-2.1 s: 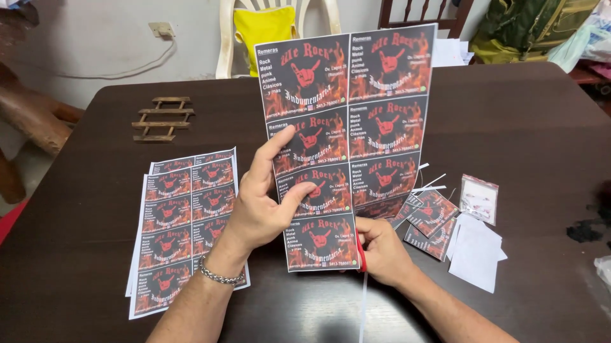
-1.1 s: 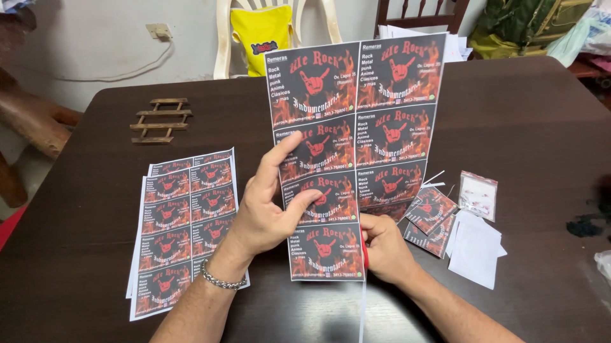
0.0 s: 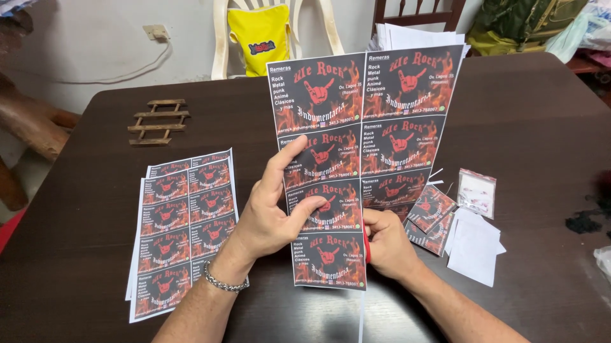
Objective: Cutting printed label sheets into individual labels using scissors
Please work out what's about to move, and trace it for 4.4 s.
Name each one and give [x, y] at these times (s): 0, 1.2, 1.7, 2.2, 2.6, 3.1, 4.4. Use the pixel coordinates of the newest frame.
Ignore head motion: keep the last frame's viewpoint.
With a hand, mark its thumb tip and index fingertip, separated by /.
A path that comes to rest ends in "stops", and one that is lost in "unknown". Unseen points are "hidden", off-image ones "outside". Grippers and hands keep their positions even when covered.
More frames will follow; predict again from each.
printed label sheet: [358, 164] [355, 176] [360, 189] [353, 190] [353, 201] [354, 201] [349, 216]
left hand: [322, 200]/[300, 140] [327, 202]/[311, 148] [335, 211]/[324, 154] [329, 207]/[315, 158] [332, 204]/[321, 160] [333, 207]/[322, 162] [333, 208]/[329, 172]

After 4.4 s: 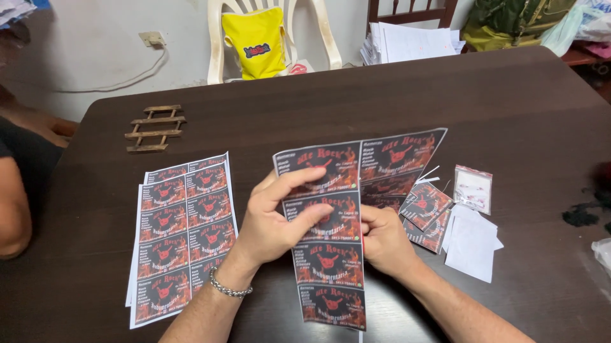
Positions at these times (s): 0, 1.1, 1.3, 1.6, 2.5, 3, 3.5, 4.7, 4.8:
red-handled scissors: [363, 244] [369, 242] [369, 241] [368, 239] [372, 221] [371, 198] [415, 180] [352, 216] [352, 217]
printed label sheet: [342, 215] [336, 239] [337, 239] [336, 239] [332, 252] [292, 172] [307, 159] [299, 168] [299, 168]
left hand: [326, 208]/[321, 172] [332, 212]/[333, 181] [333, 213]/[333, 181] [333, 214]/[334, 180] [338, 220]/[341, 183] [273, 161]/[191, 132] [322, 191]/[317, 215] [324, 188]/[335, 201] [324, 188]/[336, 204]
right hand: [324, 236]/[329, 226] [331, 238]/[346, 234] [328, 238]/[342, 232] [330, 237]/[341, 229] [333, 224]/[341, 212] [344, 210]/[353, 196] [388, 176]/[398, 180] [330, 232]/[337, 235] [329, 232]/[330, 230]

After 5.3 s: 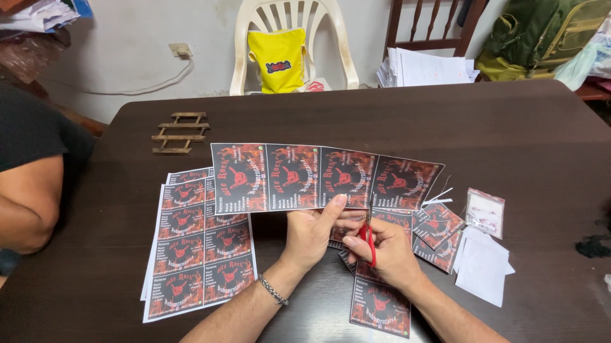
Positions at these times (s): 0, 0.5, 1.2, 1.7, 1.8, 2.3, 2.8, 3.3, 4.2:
red-handled scissors: [368, 229] [369, 230] [385, 220] [388, 219] [388, 220] [391, 223] [395, 224] [402, 228] [403, 223]
printed label sheet: [323, 178] [322, 180] [344, 168] [347, 171] [347, 172] [350, 175] [352, 177] [356, 185] [358, 188]
left hand: [346, 198]/[347, 200] [346, 201]/[352, 203] [310, 185]/[313, 199] [313, 187]/[314, 199] [313, 187]/[315, 199] [316, 192]/[317, 203] [319, 196]/[320, 207] [322, 197]/[323, 209] [326, 200]/[326, 212]
right hand: [346, 240]/[342, 233] [346, 238]/[338, 224] [359, 223]/[362, 226] [364, 222]/[366, 225] [363, 221]/[365, 226] [367, 221]/[369, 227] [370, 220]/[371, 226] [374, 230]/[383, 239] [380, 237]/[383, 242]

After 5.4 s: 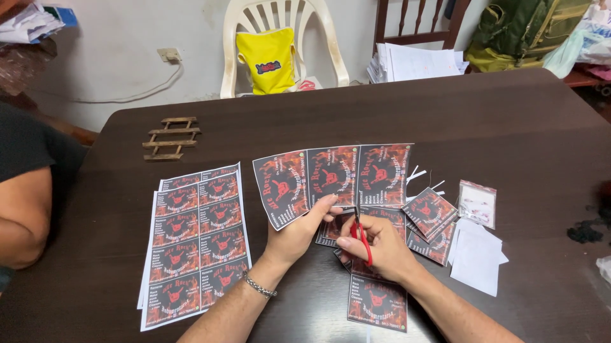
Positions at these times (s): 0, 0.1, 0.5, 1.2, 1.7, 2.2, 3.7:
red-handled scissors: [360, 231] [360, 231] [360, 229] [359, 228] [361, 229] [366, 224] [370, 222]
printed label sheet: [332, 178] [332, 178] [332, 179] [331, 178] [331, 176] [338, 174] [347, 177]
left hand: [331, 197]/[334, 205] [332, 197]/[335, 205] [331, 196]/[335, 202] [332, 196]/[334, 207] [329, 196]/[326, 196] [304, 177]/[297, 168] [315, 185]/[303, 181]
right hand: [338, 240]/[346, 243] [337, 240]/[346, 243] [338, 239]/[346, 242] [338, 236]/[350, 244] [338, 235]/[353, 246] [343, 229]/[348, 235] [346, 225]/[351, 233]

